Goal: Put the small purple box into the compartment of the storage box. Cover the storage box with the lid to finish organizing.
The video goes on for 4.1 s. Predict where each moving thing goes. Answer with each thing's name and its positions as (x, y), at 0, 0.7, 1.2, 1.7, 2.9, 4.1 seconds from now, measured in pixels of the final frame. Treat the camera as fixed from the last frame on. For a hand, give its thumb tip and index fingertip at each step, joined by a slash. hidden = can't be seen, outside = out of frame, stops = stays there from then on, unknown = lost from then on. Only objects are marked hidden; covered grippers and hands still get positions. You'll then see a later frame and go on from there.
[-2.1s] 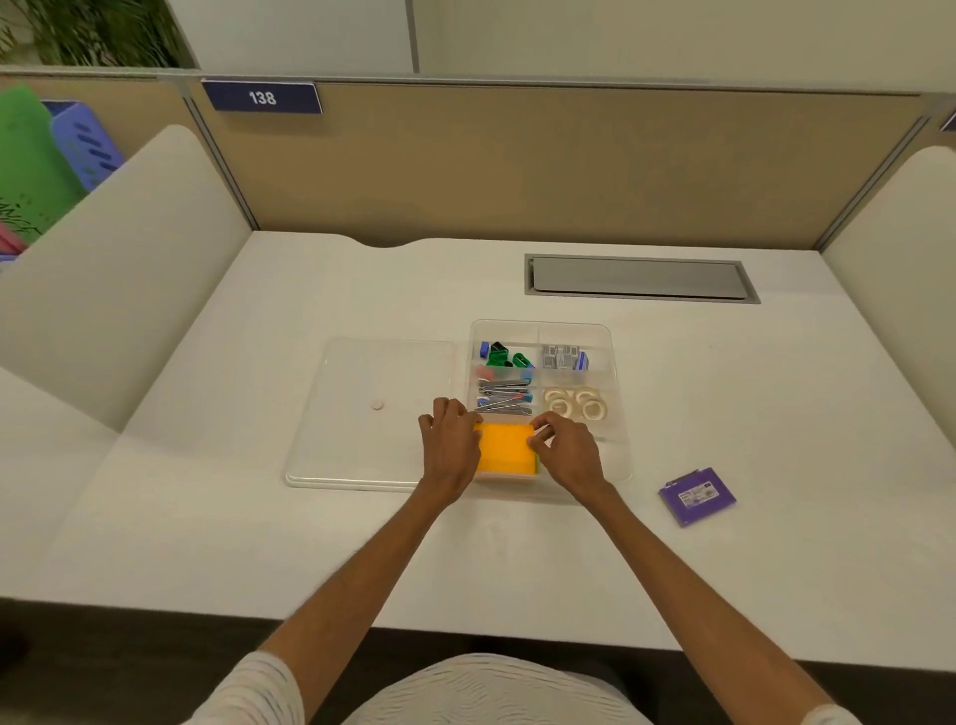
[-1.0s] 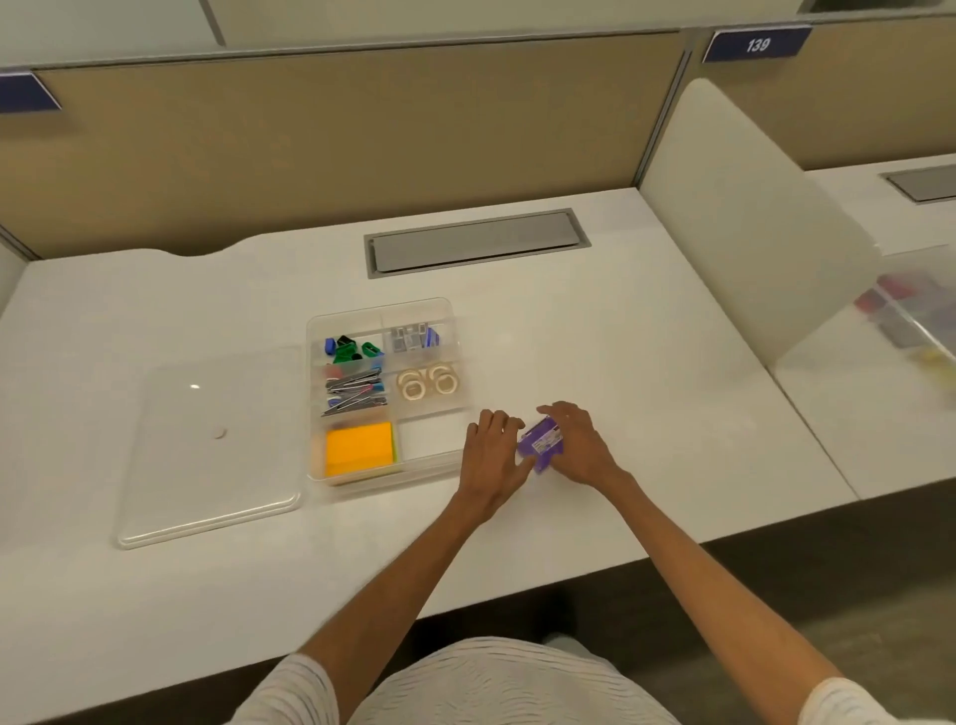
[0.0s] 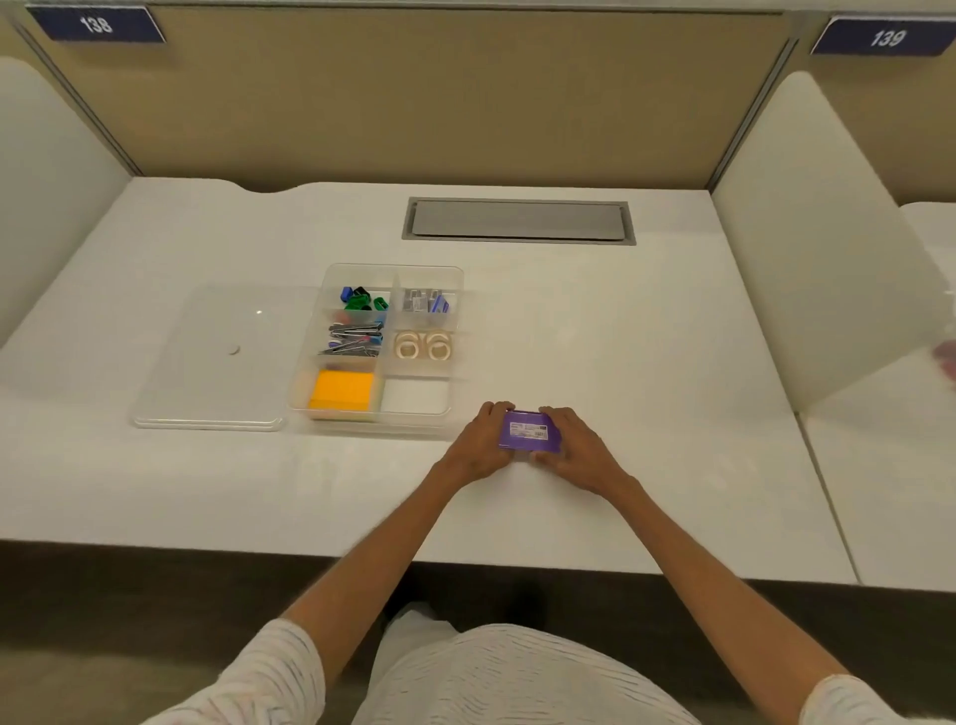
small purple box: (529, 431) (437, 376) (415, 390) stops
left hand: (524, 454)/(511, 411) (437, 399)/(416, 353) (409, 403)/(399, 364) (390, 371)/(389, 345) (250, 354)/(258, 337) (193, 376)/(139, 364)
right hand: (530, 456)/(542, 411) (439, 399)/(457, 356) (416, 403)/(441, 366) (398, 366)/(418, 339) (296, 343)/(311, 321) (245, 347)/(278, 320)

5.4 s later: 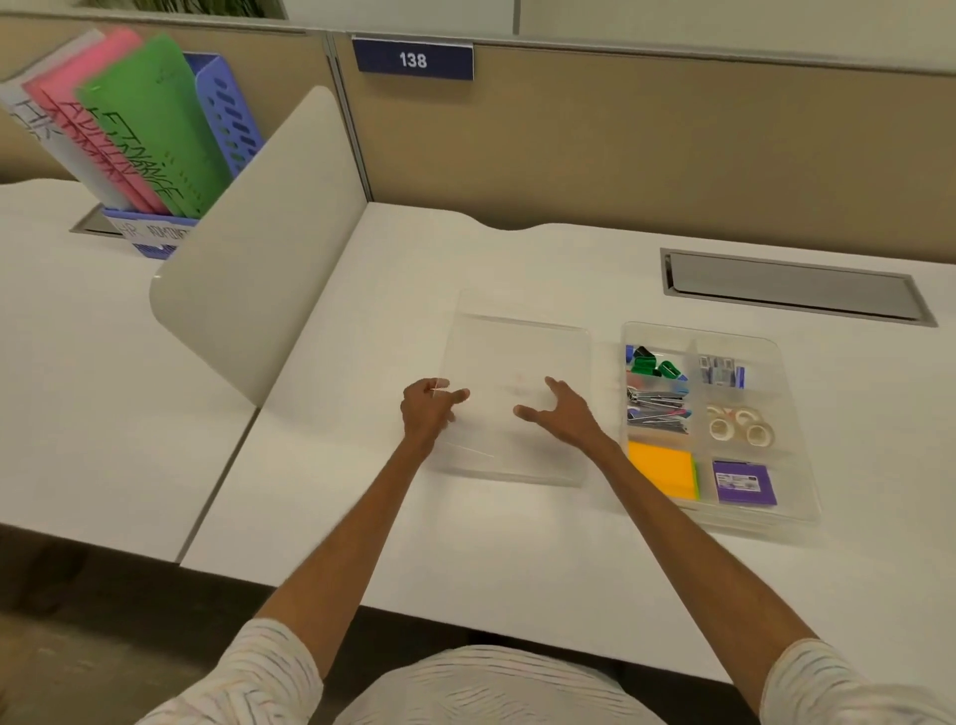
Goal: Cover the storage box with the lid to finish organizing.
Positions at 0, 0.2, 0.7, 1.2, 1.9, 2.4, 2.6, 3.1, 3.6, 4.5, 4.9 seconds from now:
clear plastic lid: (511, 389) (515, 366) (590, 332) (641, 354) (724, 387) (721, 399) (717, 405) (720, 412) (719, 412) (710, 411) (707, 411)
left hand: (467, 393)/(449, 392) (463, 345)/(468, 352) (574, 336)/(583, 327) (597, 399)/(558, 412) (626, 416)/(621, 405) (639, 432)/(623, 415) (640, 443)/(623, 427) (632, 454)/(625, 457) (632, 434)/(618, 454) (626, 392)/(621, 414) (627, 377)/(610, 379)
right hand: (516, 408)/(552, 380) (515, 369)/(533, 360) (570, 312)/(591, 306) (712, 353)/(706, 339) (824, 409)/(816, 416) (813, 426)/(810, 439) (812, 429)/(809, 442) (813, 449)/(798, 468) (809, 457)/(799, 468) (794, 415)/(782, 450) (788, 396)/(784, 412)

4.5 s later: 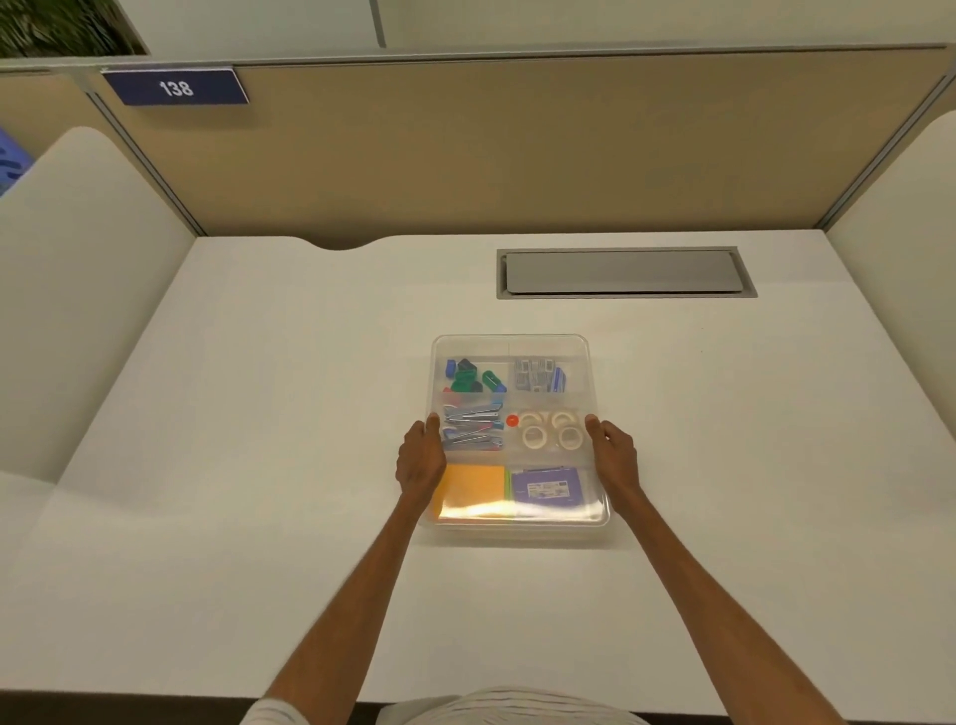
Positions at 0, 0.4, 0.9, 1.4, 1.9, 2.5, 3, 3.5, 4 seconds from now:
left hand: (428, 416)/(435, 436) (433, 398)/(423, 401) (433, 359)/(437, 380) (435, 361)/(432, 379) (436, 338)/(439, 363) (438, 338)/(437, 364) (459, 358)/(431, 340) (471, 378)/(444, 349) (474, 395)/(451, 364)
right hand: (589, 416)/(588, 451) (590, 396)/(590, 412) (586, 358)/(591, 389) (584, 350)/(587, 382) (579, 332)/(585, 370) (579, 333)/(585, 367) (569, 341)/(575, 342) (546, 370)/(572, 341) (560, 388)/(582, 363)

